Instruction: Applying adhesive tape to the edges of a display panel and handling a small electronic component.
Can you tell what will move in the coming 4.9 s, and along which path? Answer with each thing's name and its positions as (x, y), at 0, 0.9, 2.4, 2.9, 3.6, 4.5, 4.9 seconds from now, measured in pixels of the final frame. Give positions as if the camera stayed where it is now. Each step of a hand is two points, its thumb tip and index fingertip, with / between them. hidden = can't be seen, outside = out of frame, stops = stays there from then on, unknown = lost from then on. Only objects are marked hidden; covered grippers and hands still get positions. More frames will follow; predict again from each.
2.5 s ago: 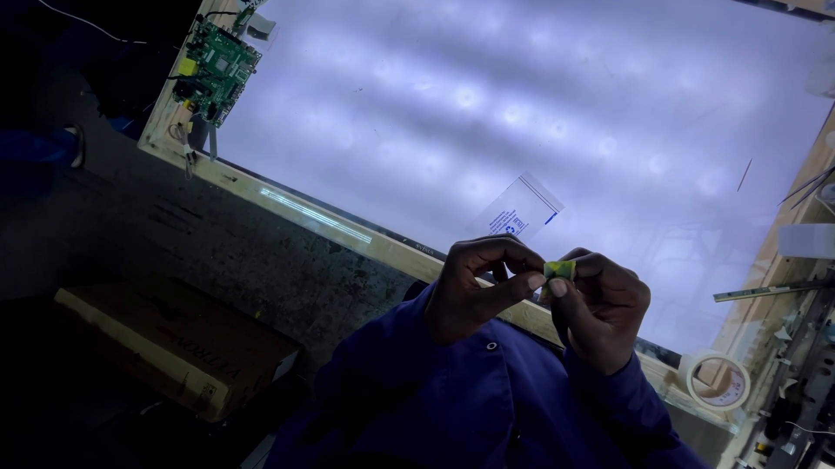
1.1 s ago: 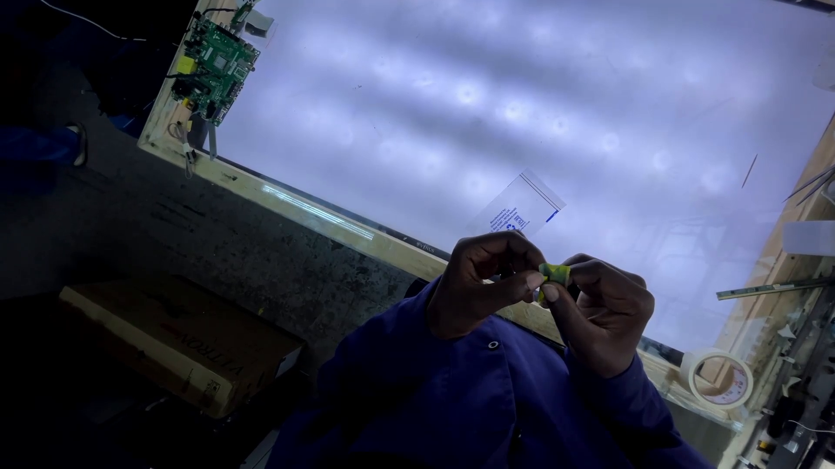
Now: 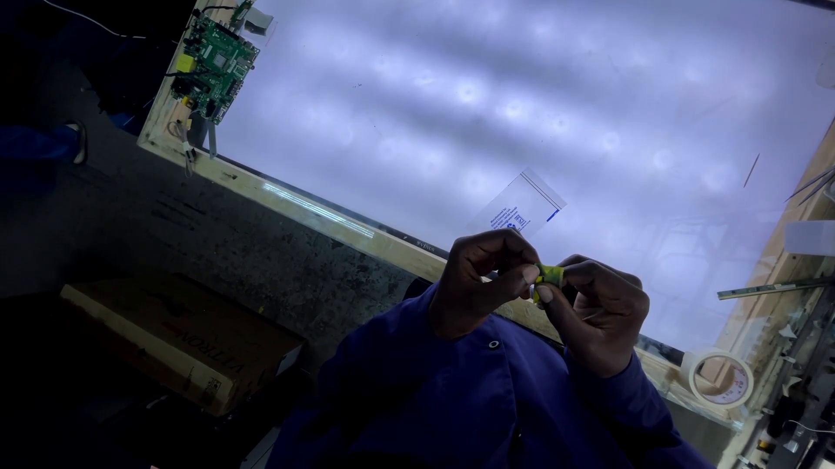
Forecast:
small yellow flexible film component: (549, 276) (562, 272) (563, 270) (555, 269) (565, 261) (564, 261) (576, 254)
left hand: (539, 273)/(541, 271) (543, 278)/(550, 270) (535, 273)/(542, 268) (533, 270)/(535, 269) (545, 274)/(551, 271) (544, 274)/(549, 268) (557, 276)/(553, 264)
right hand: (536, 282)/(543, 290) (553, 279)/(554, 294) (553, 280)/(554, 292) (546, 276)/(548, 283) (560, 272)/(559, 285) (558, 274)/(559, 286) (570, 264)/(569, 275)

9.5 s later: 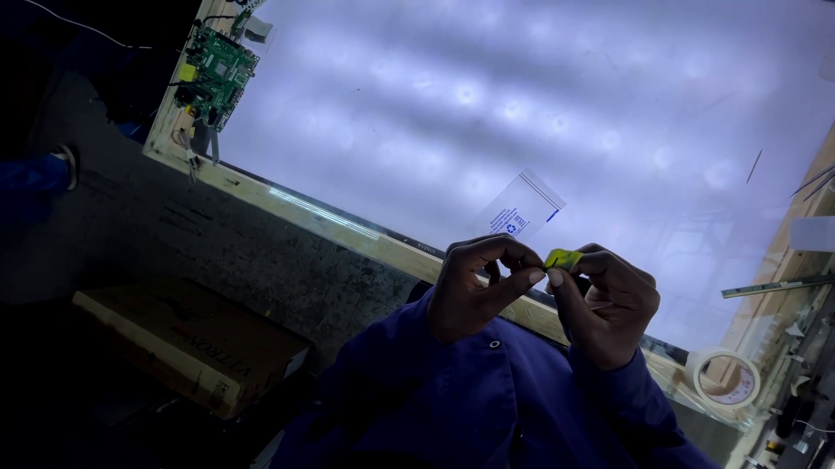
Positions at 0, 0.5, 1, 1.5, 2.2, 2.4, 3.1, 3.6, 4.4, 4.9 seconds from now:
small yellow flexible film component: (562, 259) (562, 258) (561, 256) (556, 261) (555, 265) (555, 265) (550, 264) (549, 268) (545, 270) (542, 272)
right hand: (550, 265)/(556, 275) (549, 263)/(556, 274) (550, 266)/(556, 276) (544, 269)/(555, 282) (547, 272)/(557, 285) (544, 273)/(556, 285) (542, 274)/(552, 285) (537, 280)/(550, 287) (537, 279)/(548, 291) (532, 280)/(543, 292)

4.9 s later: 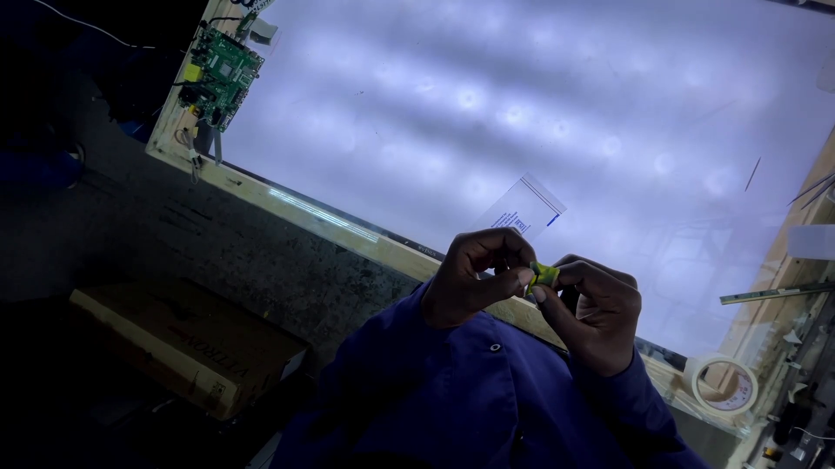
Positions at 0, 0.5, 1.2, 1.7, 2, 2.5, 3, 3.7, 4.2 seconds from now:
small yellow flexible film component: (544, 275) (540, 276) (546, 279) (543, 275) (544, 275) (525, 285) (525, 285) (531, 273) (529, 273)
left hand: (532, 273)/(535, 268) (530, 270)/(533, 268) (524, 274)/(547, 244) (527, 278)/(527, 268) (528, 283)/(531, 272) (537, 288)/(542, 279) (533, 289)/(538, 284) (542, 278)/(545, 271) (540, 277)/(546, 272)
right hand: (534, 283)/(545, 295) (531, 284)/(542, 296) (541, 295)/(546, 307) (558, 298)/(542, 263) (546, 281)/(544, 279) (531, 288)/(540, 284) (530, 286)/(538, 285) (538, 273)/(542, 273) (536, 274)/(540, 273)

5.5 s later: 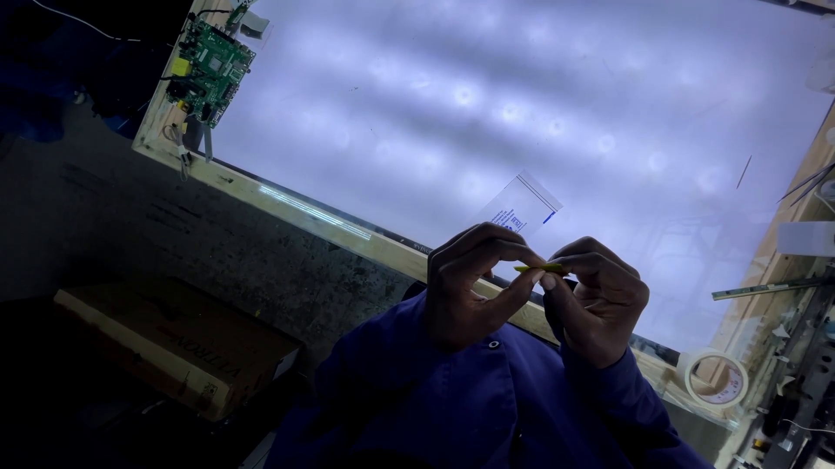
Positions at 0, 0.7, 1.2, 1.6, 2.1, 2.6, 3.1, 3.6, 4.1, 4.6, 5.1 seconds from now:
right hand: (541, 270)/(547, 268) (541, 269)/(546, 269) (549, 270)/(552, 272) (546, 271)/(551, 271) (548, 270)/(552, 269) (555, 268)/(557, 269) stops

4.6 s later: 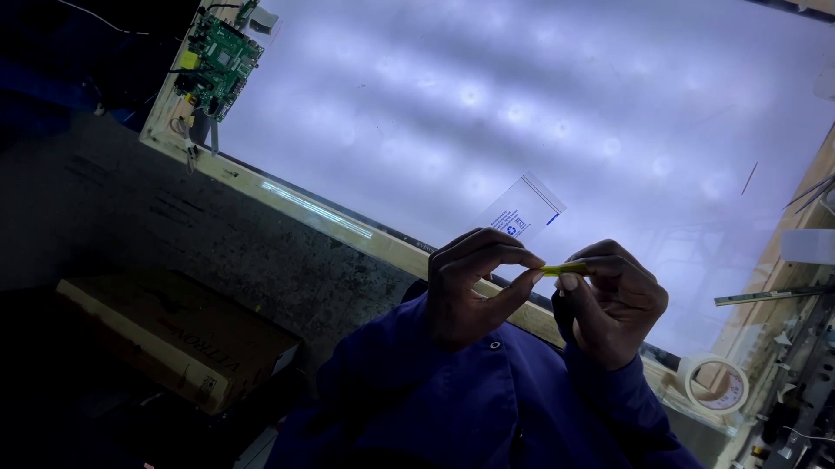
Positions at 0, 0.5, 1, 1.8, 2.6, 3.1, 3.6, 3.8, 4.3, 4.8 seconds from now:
small yellow flexible film component: (561, 270) (562, 268) (560, 274) (550, 283) (548, 282) (540, 268) (534, 263) (537, 264) (537, 260) (543, 267)
left hand: (534, 271)/(539, 266) (535, 269)/(542, 267) (531, 275)/(534, 265) (521, 284)/(525, 280) (522, 285)/(526, 278) (518, 266)/(519, 267) (513, 261)/(513, 262) (516, 261)/(515, 262) (515, 259)/(515, 260) (522, 264)/(524, 267)
right hand: (564, 269)/(566, 270) (564, 270)/(567, 271) (562, 274)/(565, 277) (555, 281)/(556, 285) (543, 283)/(545, 281) unknown

